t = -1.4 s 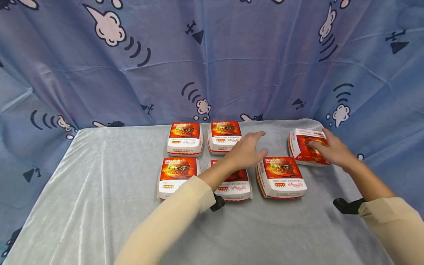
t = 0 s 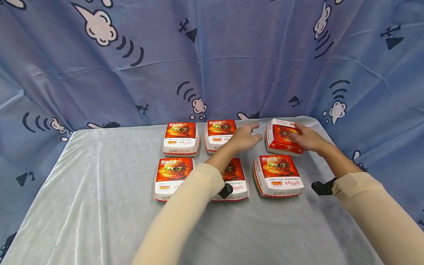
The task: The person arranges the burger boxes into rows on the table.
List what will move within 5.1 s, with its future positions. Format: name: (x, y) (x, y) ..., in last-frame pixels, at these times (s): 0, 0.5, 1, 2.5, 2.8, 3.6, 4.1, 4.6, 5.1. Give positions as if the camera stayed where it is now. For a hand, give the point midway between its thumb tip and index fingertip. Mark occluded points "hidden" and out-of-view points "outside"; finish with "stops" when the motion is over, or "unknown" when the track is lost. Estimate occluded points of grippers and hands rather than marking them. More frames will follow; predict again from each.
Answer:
red and white burger box: (285, 137) (274, 136) (268, 137) (266, 137) stops
left hand: (268, 130) (266, 134) (265, 140) (270, 146) (267, 143) stops
right hand: (298, 129) (286, 130) (282, 133) (277, 132) (277, 133) (277, 130) (277, 135) stops

